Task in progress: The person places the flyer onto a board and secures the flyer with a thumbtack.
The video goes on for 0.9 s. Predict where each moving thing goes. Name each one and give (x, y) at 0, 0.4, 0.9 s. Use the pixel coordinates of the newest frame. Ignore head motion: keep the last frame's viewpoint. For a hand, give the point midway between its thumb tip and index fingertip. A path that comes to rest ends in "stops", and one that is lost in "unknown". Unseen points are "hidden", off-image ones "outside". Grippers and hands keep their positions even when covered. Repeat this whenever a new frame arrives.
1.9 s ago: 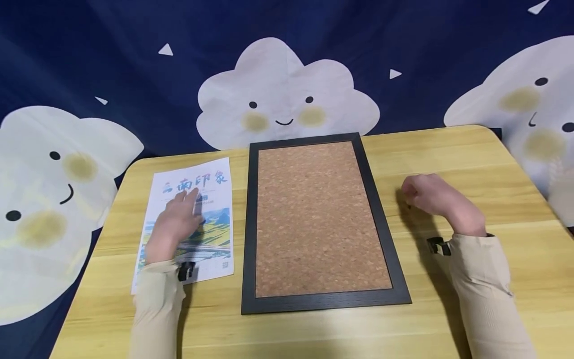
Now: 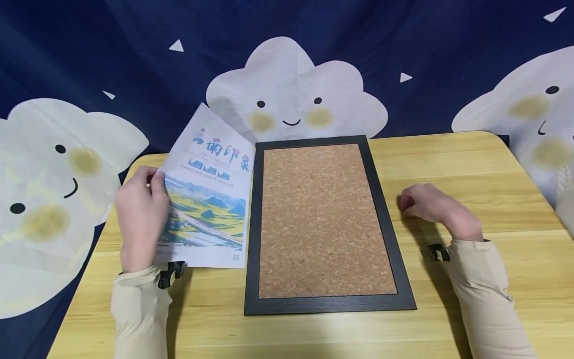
printed landscape flyer: (205, 196) (209, 176) (202, 159)
left hand: (154, 172) (144, 165) (133, 161)
right hand: (405, 213) (405, 207) (404, 196)

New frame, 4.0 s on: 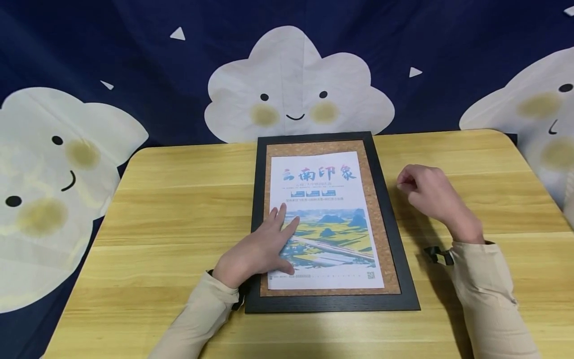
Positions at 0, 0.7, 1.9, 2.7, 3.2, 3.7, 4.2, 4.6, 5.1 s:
small thumbtack: hidden (372, 190) (351, 178) (329, 169) (328, 163) (325, 163) stops
right hand: (405, 186) (373, 188) (353, 180) (331, 167) (330, 160) (327, 162) stops

